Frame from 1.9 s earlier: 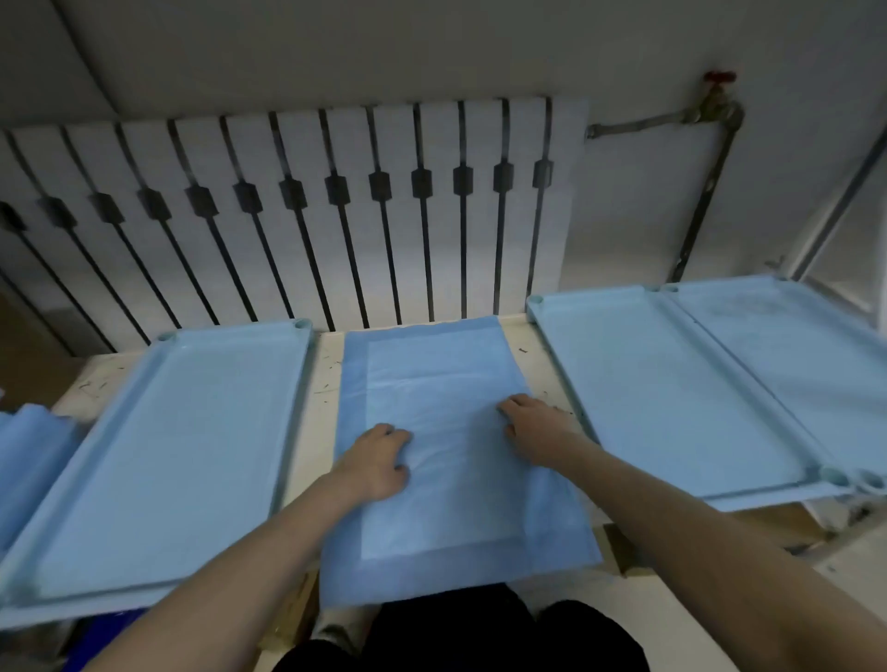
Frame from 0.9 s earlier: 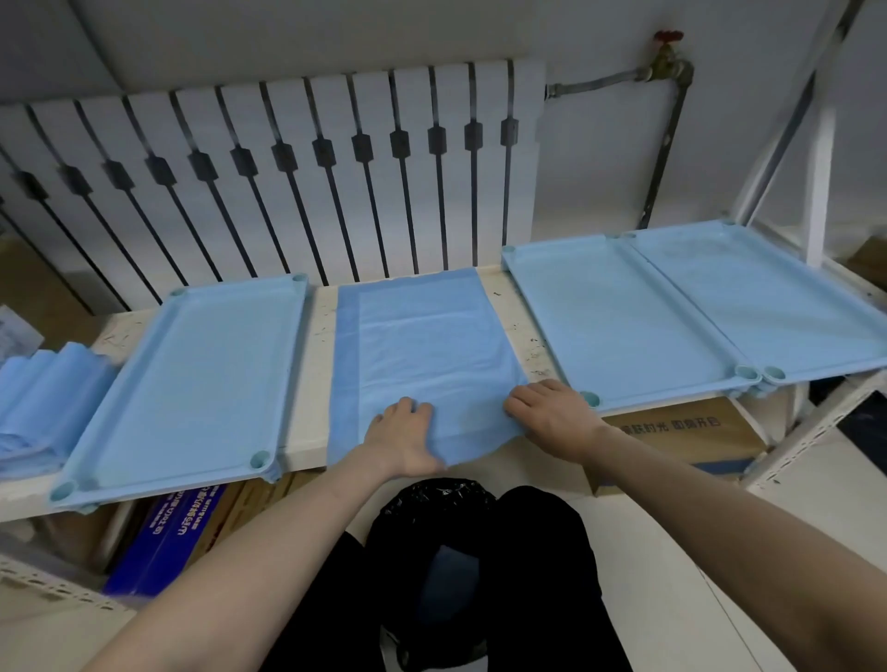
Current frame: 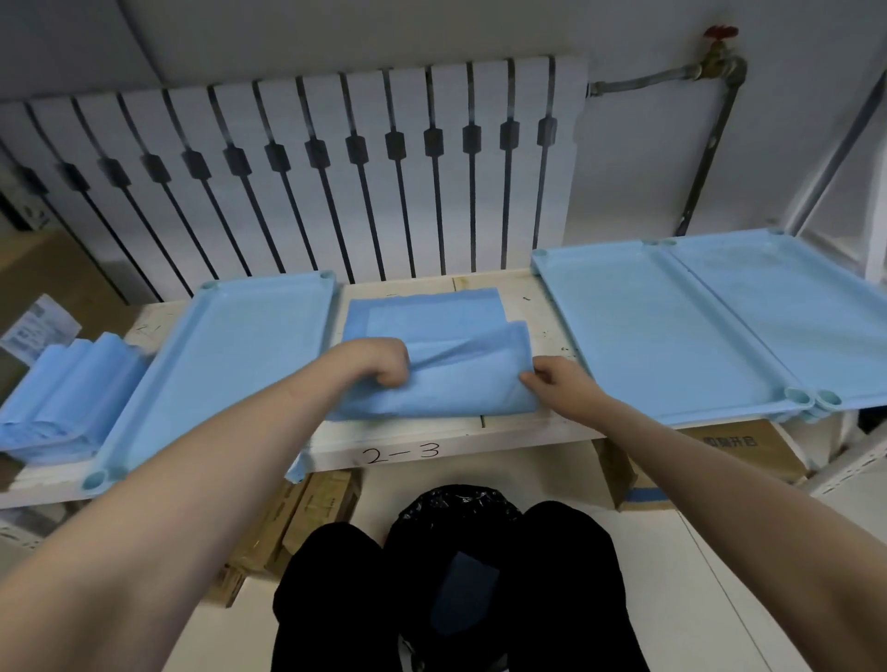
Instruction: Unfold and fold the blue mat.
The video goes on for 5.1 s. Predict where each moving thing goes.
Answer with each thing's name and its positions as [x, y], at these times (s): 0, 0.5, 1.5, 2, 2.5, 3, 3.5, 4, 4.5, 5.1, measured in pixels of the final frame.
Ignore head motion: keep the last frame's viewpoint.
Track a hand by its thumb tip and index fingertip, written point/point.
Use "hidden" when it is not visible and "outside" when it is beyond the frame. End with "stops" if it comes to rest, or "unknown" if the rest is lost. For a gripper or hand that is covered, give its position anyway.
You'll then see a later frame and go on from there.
blue mat: [432, 360] [424, 351] [424, 351] [426, 352] [426, 351] [424, 352] [439, 345] [436, 337] [445, 326] [430, 332]
left hand: [386, 369]/[399, 378] [393, 359]/[405, 331] [444, 395]/[425, 367] [391, 397]/[370, 367] [397, 401]/[400, 376] [421, 415]/[422, 394] [403, 367]/[418, 365] [407, 317]/[419, 315] [424, 305]/[438, 278] [435, 356]/[430, 339]
right hand: [524, 374]/[545, 394] [520, 370]/[530, 385] [455, 383]/[440, 362] [500, 356]/[499, 337] [476, 406]/[466, 392] [510, 396]/[507, 397] [509, 421]/[511, 387] [505, 348]/[511, 359] [507, 334]/[513, 348] [513, 334]/[523, 327]

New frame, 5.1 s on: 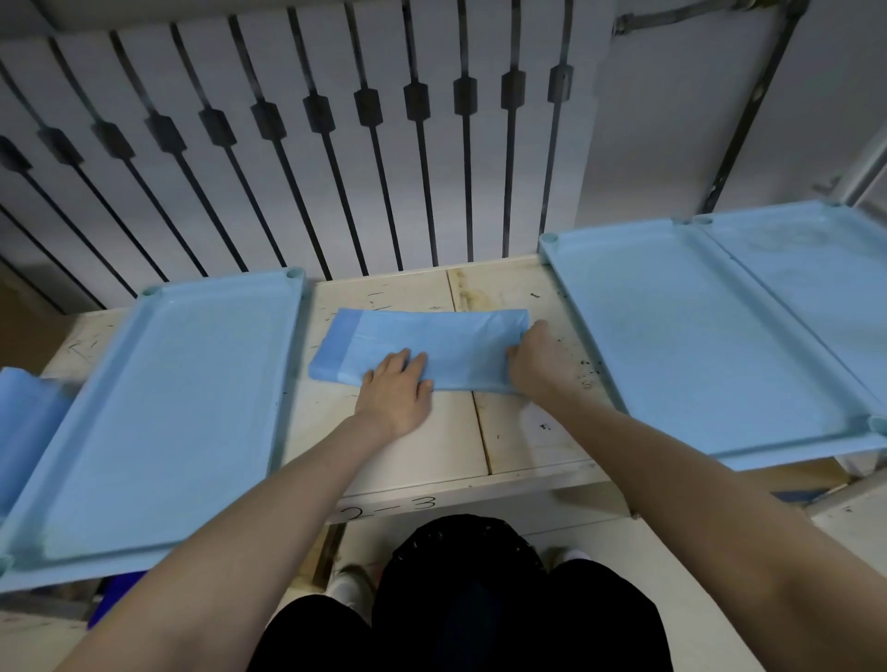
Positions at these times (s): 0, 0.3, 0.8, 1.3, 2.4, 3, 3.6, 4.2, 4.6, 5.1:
blue mat: [421, 346] [418, 347] [421, 352] [424, 343] [417, 350] [411, 368] [423, 391] [418, 402] [412, 409] [418, 414]
left hand: [428, 377]/[422, 353] [389, 365]/[384, 366] [357, 388]/[327, 374] [416, 392]/[424, 379] [380, 393]/[385, 377] [341, 337]/[368, 317] [418, 419]/[419, 409] [419, 484]/[417, 444] [421, 530]/[419, 450] [377, 460]/[372, 470]
right hand: [523, 347]/[535, 335] [436, 372]/[419, 335] [473, 334]/[472, 314] [455, 376]/[447, 366] [464, 371]/[451, 364] [453, 365]/[461, 373] [467, 401]/[472, 392] [492, 465]/[472, 447] [481, 476]/[478, 462] [479, 476]/[474, 448]

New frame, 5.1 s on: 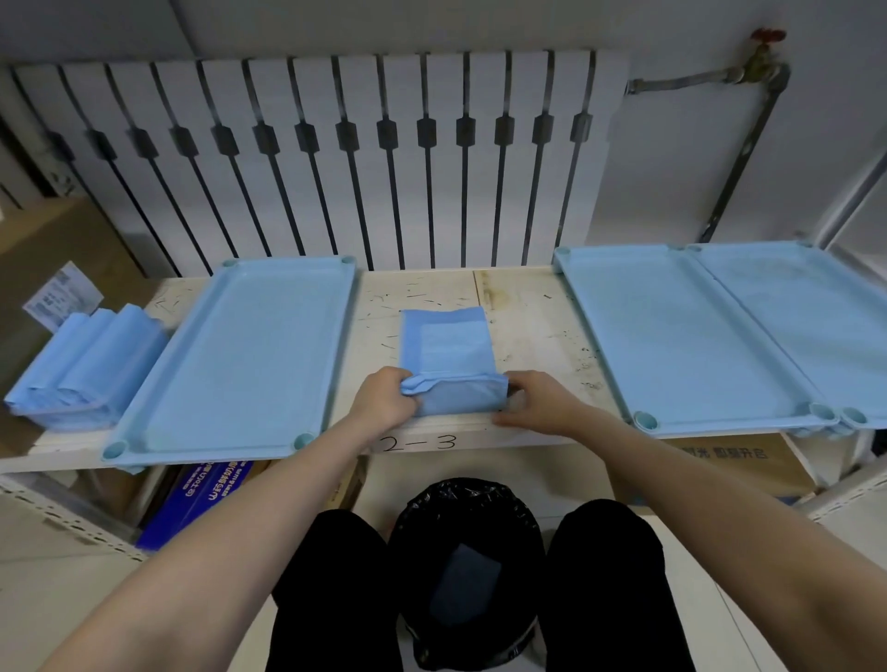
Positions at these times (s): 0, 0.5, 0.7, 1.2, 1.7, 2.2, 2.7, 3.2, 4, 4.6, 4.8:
left hand: [414, 399]/[412, 403] [415, 385]/[406, 368] [410, 374]/[403, 373] [432, 371]/[436, 355] [434, 385]/[407, 353] [432, 390]/[433, 371] [413, 386]/[416, 375] [406, 372]/[402, 366] [407, 370]/[413, 355] [405, 380]/[392, 363] [405, 373]/[382, 367]
right hand: [494, 418]/[491, 399] [490, 367]/[507, 379] [490, 359]/[506, 376] [494, 361]/[502, 375] [461, 377]/[470, 350] [478, 399]/[467, 375] [483, 364]/[487, 374] [486, 366]/[493, 378] [474, 346]/[478, 335] [470, 357]/[468, 345] [487, 364]/[476, 357]

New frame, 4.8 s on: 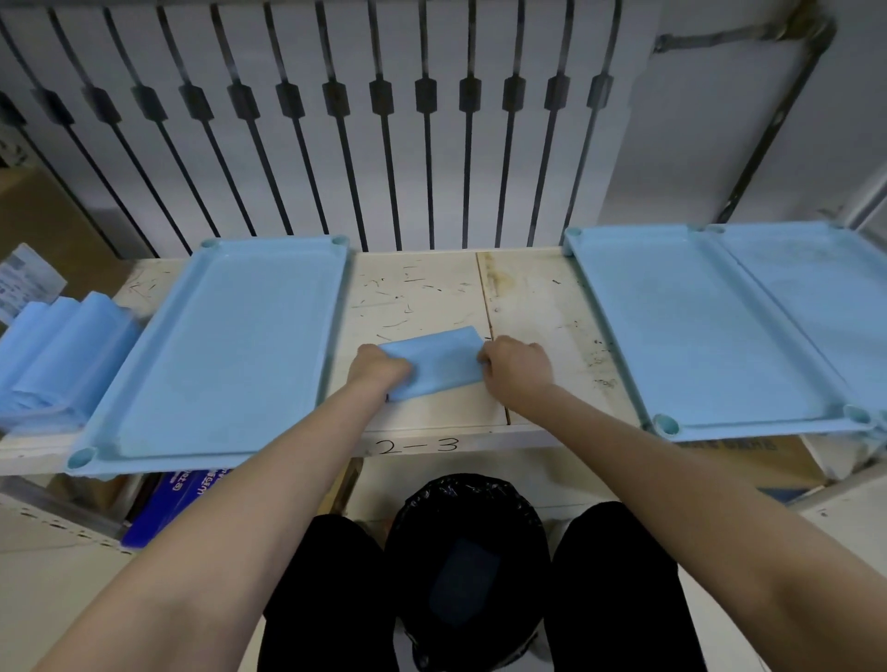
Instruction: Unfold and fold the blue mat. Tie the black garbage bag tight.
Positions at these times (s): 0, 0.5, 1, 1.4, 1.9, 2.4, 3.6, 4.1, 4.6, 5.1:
blue mat: [435, 362] [464, 355] [478, 387] [482, 499] [469, 559] [476, 584] stops
black garbage bag with red drawstring: [466, 569] [466, 569] [466, 569] [466, 569] [466, 569] [470, 569] [477, 571] [476, 585] [478, 592] [470, 575]
left hand: [405, 369]/[379, 361] [460, 361]/[453, 344] [432, 407]/[414, 390] [411, 456]/[427, 459] [424, 530]/[436, 536] [424, 551]/[425, 541] [441, 543]/[426, 508] [451, 543]/[441, 482] [406, 554]/[404, 534] [446, 524]/[434, 517]
right hand: [494, 360]/[482, 351] [503, 362]/[512, 376] [526, 402]/[524, 398] [510, 493]/[546, 487] [492, 538]/[497, 537] [548, 539]/[556, 540] [542, 500]/[539, 509] [492, 546]/[476, 537] [565, 585]/[560, 568] [542, 632]/[547, 639]

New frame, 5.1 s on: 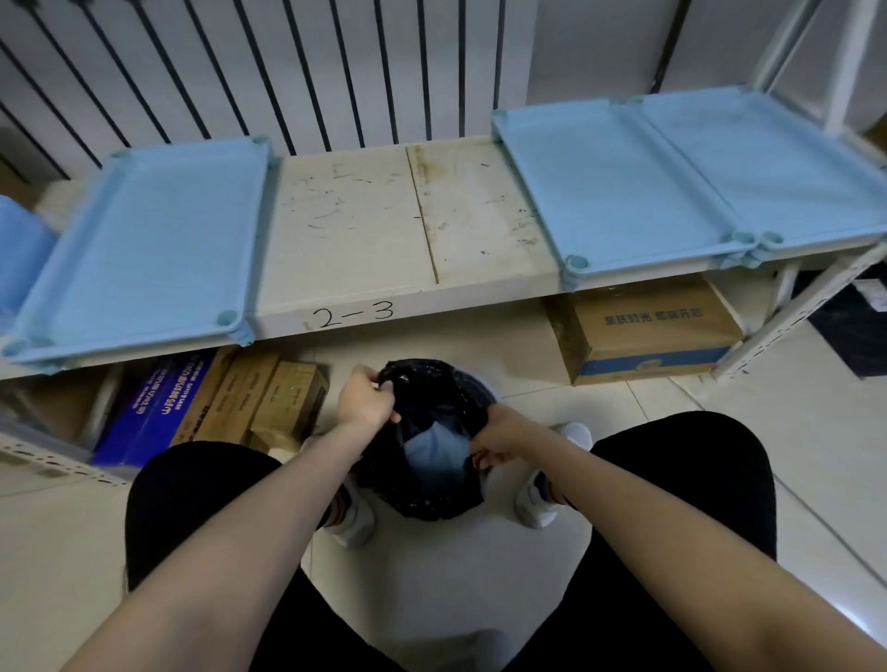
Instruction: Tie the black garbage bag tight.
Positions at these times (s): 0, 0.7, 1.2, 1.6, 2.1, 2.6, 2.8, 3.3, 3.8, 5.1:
black garbage bag with red drawstring: [423, 438] [409, 436] [396, 427] [402, 424] [421, 416] [423, 426] [434, 441] [459, 457] [449, 453] [455, 442]
left hand: [389, 384]/[379, 382] [363, 440]/[328, 423] [344, 418]/[341, 419] [372, 459]/[369, 459] [373, 412]/[365, 423] [493, 398]/[484, 387] [490, 384]/[493, 389] [504, 363]/[498, 369] [454, 391]/[461, 399] [426, 391]/[423, 401]
right hand: [479, 454]/[484, 460] [428, 444]/[431, 430] [442, 444]/[442, 457] [444, 437]/[445, 446] [481, 393]/[474, 402] [481, 364]/[483, 376] [501, 369]/[496, 378] [510, 310]/[509, 324] [580, 292]/[570, 301] [607, 327]/[625, 333]

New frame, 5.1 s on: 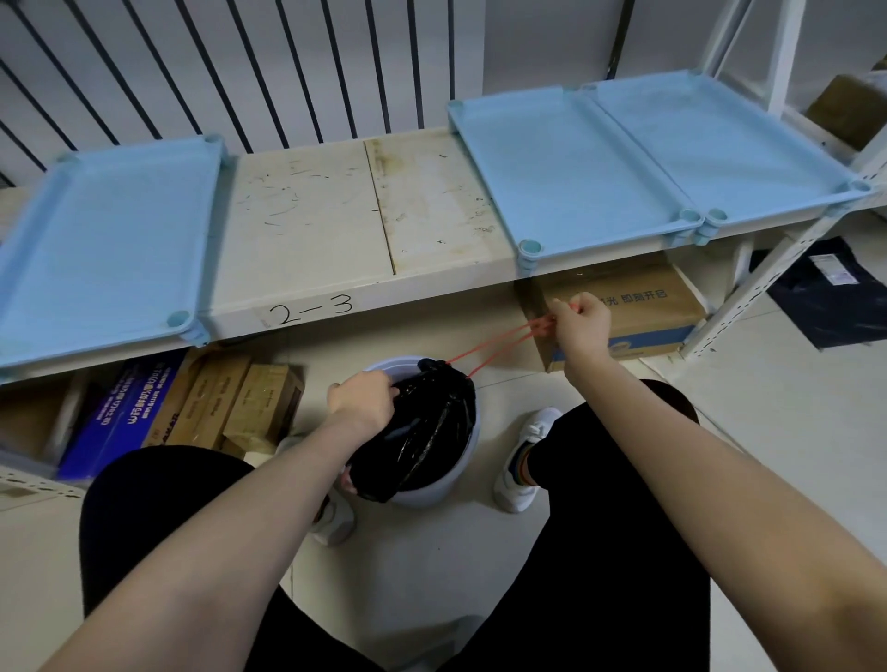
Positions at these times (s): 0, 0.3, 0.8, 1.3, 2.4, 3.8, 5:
black garbage bag with red drawstring: [416, 430] [404, 435] [403, 434] [396, 438] [394, 445] [400, 438] [394, 434]
left hand: [390, 383]/[388, 393] [360, 431]/[339, 410] [328, 432]/[336, 454] [343, 378]/[337, 374] [385, 372]/[392, 393] [403, 360]/[411, 360] [391, 362]/[396, 354]
right hand: [560, 309]/[574, 313] [520, 329]/[521, 323] [460, 373]/[461, 374] [385, 396]/[379, 385] [364, 345]/[360, 354] [409, 304]/[433, 319] [397, 370]/[406, 376]

